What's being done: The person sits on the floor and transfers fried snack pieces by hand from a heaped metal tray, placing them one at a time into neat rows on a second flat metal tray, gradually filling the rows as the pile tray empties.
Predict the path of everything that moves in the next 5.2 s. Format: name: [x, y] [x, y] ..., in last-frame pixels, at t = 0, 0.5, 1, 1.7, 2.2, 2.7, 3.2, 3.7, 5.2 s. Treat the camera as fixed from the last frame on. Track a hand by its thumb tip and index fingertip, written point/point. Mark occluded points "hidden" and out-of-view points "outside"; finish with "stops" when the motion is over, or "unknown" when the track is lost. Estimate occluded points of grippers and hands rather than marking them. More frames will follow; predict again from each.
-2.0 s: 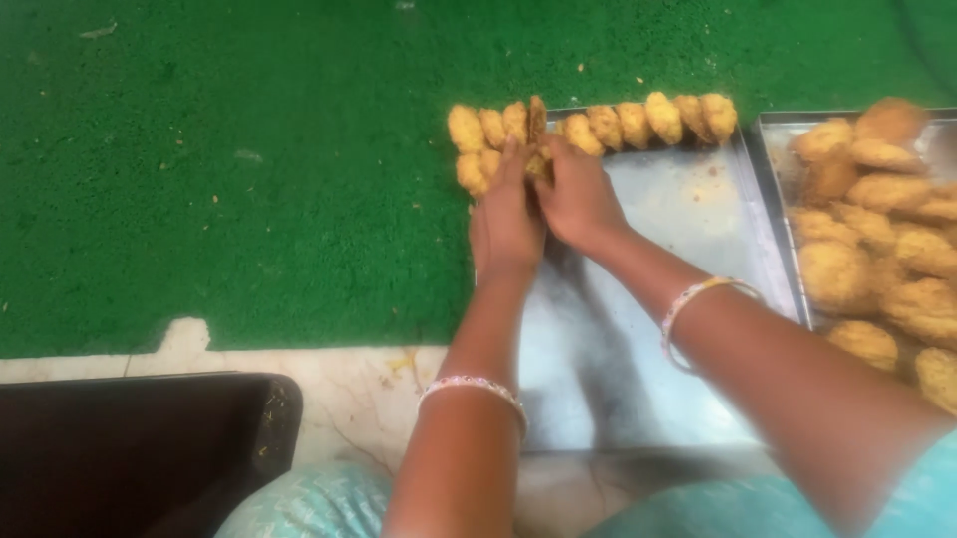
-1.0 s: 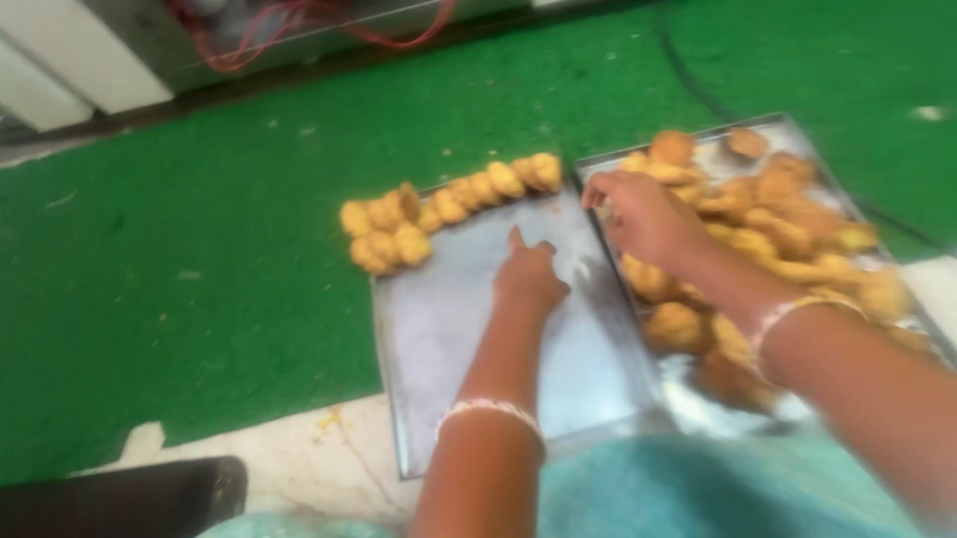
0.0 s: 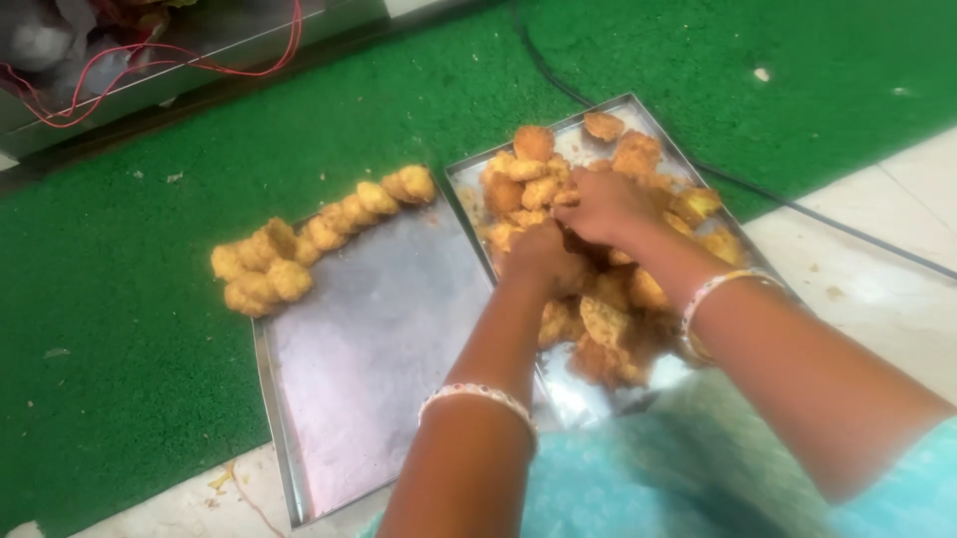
golden fried snack piece: hidden hidden [537, 191] [506, 173] [432, 222] [376, 262] [363, 254] [346, 251] [312, 278]
left hand: [589, 272]/[560, 233] [536, 229]/[511, 196] [537, 236]/[508, 195] [492, 181]/[475, 159] [410, 222]/[393, 207] [340, 279]/[329, 253] [316, 277]/[295, 258] [295, 292]/[289, 268] [258, 306]/[234, 272]
right hand: [552, 214]/[573, 180] [542, 207]/[558, 159] [539, 188]/[554, 170] [518, 166]/[509, 140] [428, 245]/[418, 199] [366, 286]/[357, 248] [351, 274]/[331, 241] [322, 268]/[314, 234] [279, 294]/[281, 256]

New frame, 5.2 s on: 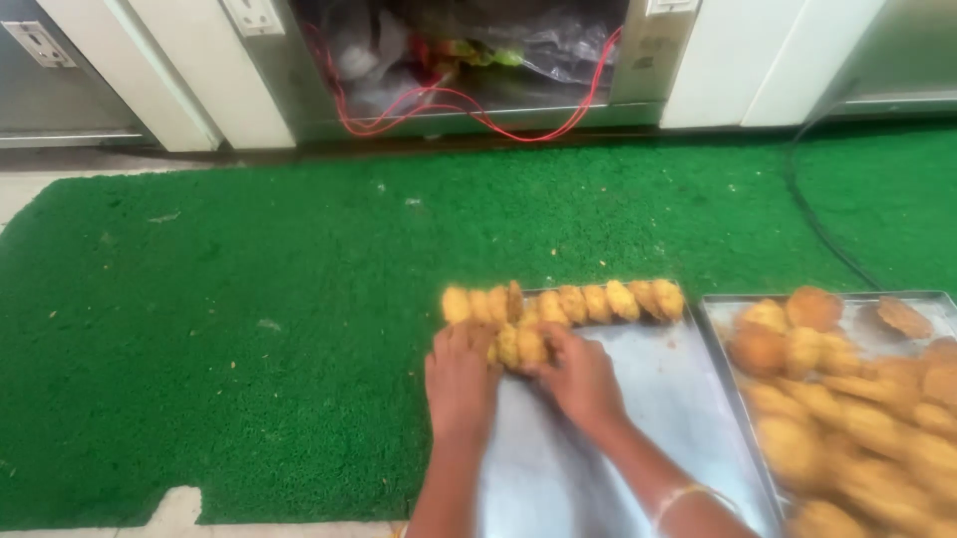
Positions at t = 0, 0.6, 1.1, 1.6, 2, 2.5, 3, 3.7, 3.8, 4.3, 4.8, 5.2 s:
thin golden-brown fried snack piece: hidden hidden hidden hidden hidden outside outside [953, 368] [924, 362] [708, 365] [614, 371] [592, 351]
round brown fried snack piece: hidden hidden hidden hidden hidden outside outside [914, 389] [886, 391] [666, 381] [554, 393] [549, 383]
left hand: [498, 368]/[490, 325] [474, 374]/[465, 320] [478, 374]/[465, 323] [538, 375]/[519, 307] [752, 411]/[769, 371] outside outside [918, 409]/[924, 379] [884, 405]/[883, 372] [674, 395]/[668, 366] [564, 396]/[561, 383] [566, 390]/[554, 367]
right hand: [526, 366]/[537, 326] [525, 375]/[564, 332] [531, 385]/[557, 348] [595, 382]/[600, 353] [792, 375]/[793, 353] outside outside [949, 382]/[942, 357] [917, 375]/[907, 351] [706, 362]/[709, 357] [605, 375]/[616, 360] [585, 360]/[594, 334]

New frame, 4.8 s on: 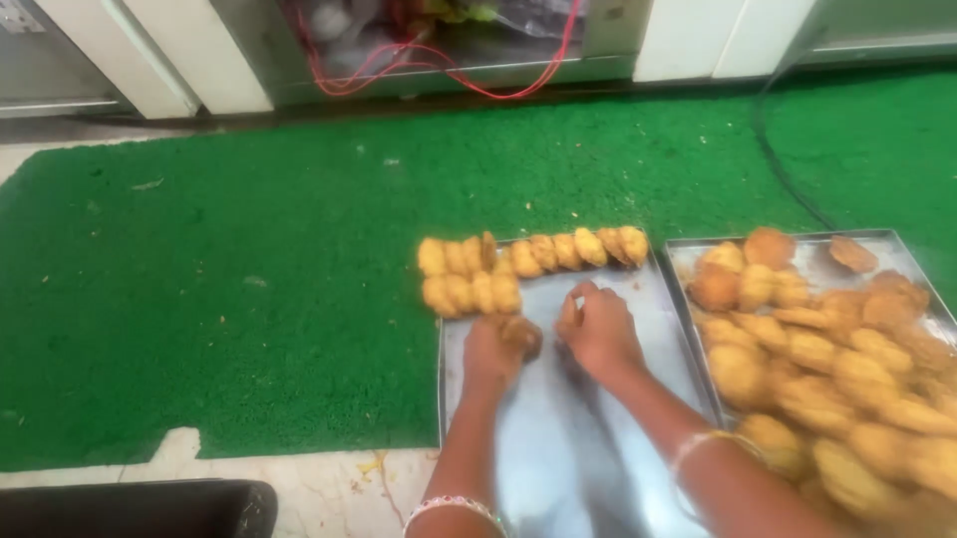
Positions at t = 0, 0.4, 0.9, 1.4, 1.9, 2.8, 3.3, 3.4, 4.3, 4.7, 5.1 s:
thin golden-brown fried snack piece: [570, 309] [552, 292] [522, 290] [521, 282] [519, 289] stops
round brown fried snack piece: [519, 333] [516, 324] [513, 327] [523, 332] [529, 347] [577, 318] [551, 298] [546, 299] [542, 290] stops
left hand: [527, 335]/[526, 324] [527, 328]/[518, 309] [524, 325]/[513, 308] [541, 342]/[517, 308] [537, 368]/[514, 314] [578, 327]/[569, 311] [546, 310]/[535, 269] [527, 305]/[522, 263] [504, 289]/[508, 271] stops
right hand: [561, 313]/[573, 300] [544, 300]/[552, 277] [518, 312]/[524, 277] [519, 299]/[521, 271] [522, 312]/[549, 284] [583, 323]/[603, 308] [566, 304]/[565, 279] [566, 312]/[561, 283] [550, 300]/[545, 267] stops

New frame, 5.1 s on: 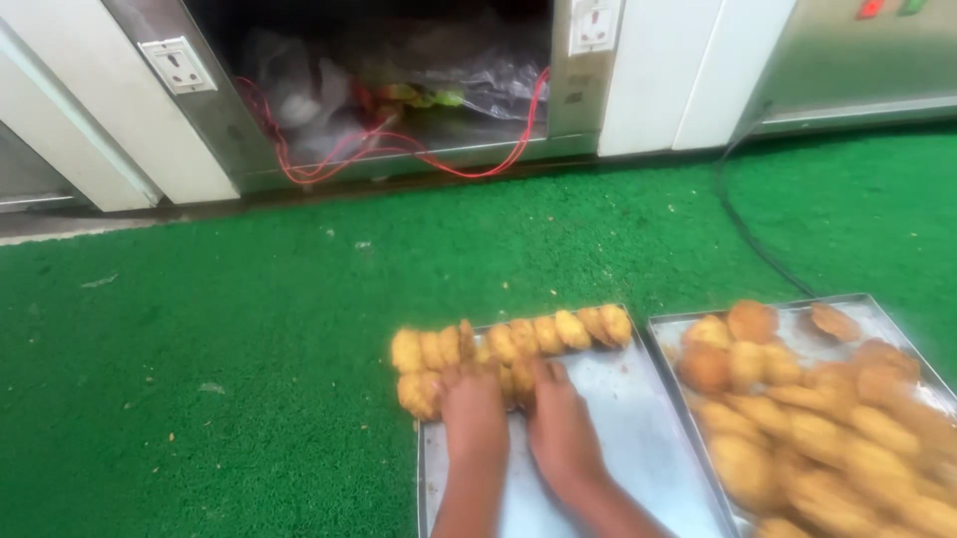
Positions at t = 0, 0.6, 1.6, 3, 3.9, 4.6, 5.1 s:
golden fried snack piece: hidden hidden hidden [831, 437] [613, 386] [525, 372] [519, 378]
golden fried snack piece: hidden hidden hidden [905, 461] [651, 385] [548, 376] [542, 382]
left hand: [482, 385]/[490, 367] [483, 385]/[487, 370] [656, 462]/[633, 383] [894, 507]/[889, 474] [642, 400]/[630, 371] [525, 387]/[520, 362] [504, 387]/[514, 350]
right hand: [545, 406]/[529, 356] [549, 399]/[528, 357] [650, 397]/[655, 346] [896, 474]/[922, 448] [645, 397]/[656, 373] [548, 366]/[558, 361] [537, 363]/[559, 371]

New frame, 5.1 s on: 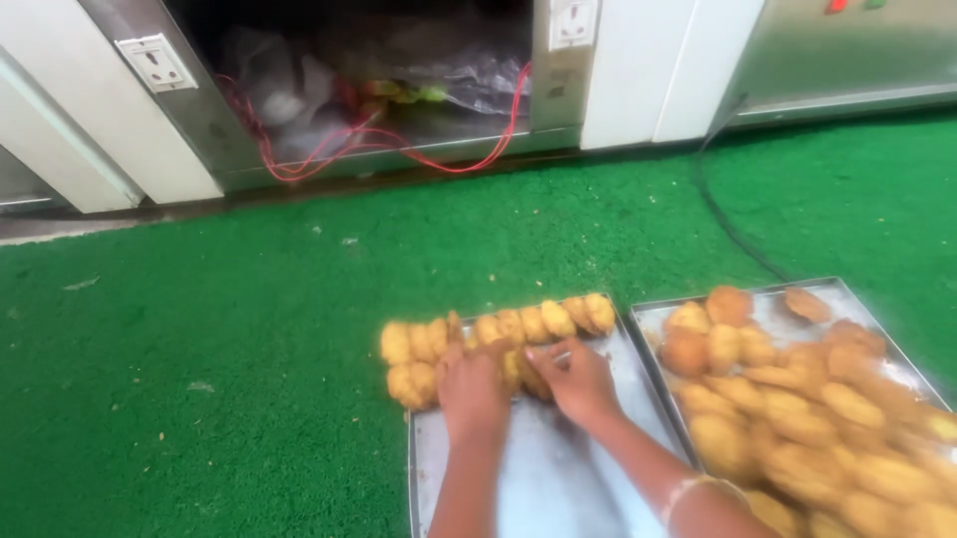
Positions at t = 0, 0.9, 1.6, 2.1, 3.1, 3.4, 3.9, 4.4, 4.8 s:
golden fried snack piece: [513, 369] [509, 361] [534, 368] stops
golden-brown fried snack piece: hidden hidden [948, 353] outside [948, 368] [948, 370] [711, 379] [605, 370] [573, 363]
golden fried snack piece: hidden hidden hidden hidden [878, 370] [861, 359] [657, 355] [593, 364] [547, 369]
left hand: [498, 378]/[507, 342] [507, 383]/[498, 345] [630, 374]/[644, 324] [831, 397]/[834, 362] [895, 419]/[888, 366] [889, 372]/[859, 346] [687, 360]/[652, 348] [581, 392]/[555, 355] [538, 377]/[539, 361]
right hand: [530, 354]/[551, 360] [527, 348]/[546, 354] [734, 324]/[753, 345] [933, 390]/[931, 366] [945, 403]/[916, 344] [889, 381]/[903, 334] [681, 398]/[669, 349] [589, 396]/[595, 345] [578, 382]/[577, 338]

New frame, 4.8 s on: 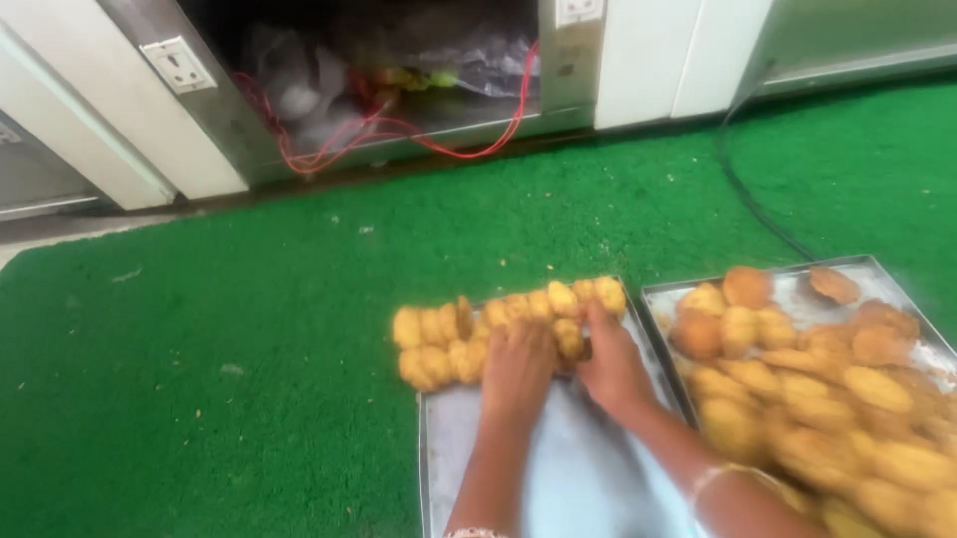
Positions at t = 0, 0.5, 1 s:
left hand: [538, 354]/[540, 339] [528, 351]/[531, 329] [630, 330]/[649, 300]
right hand: [576, 359]/[575, 316] [564, 364]/[574, 327] [678, 334]/[684, 319]

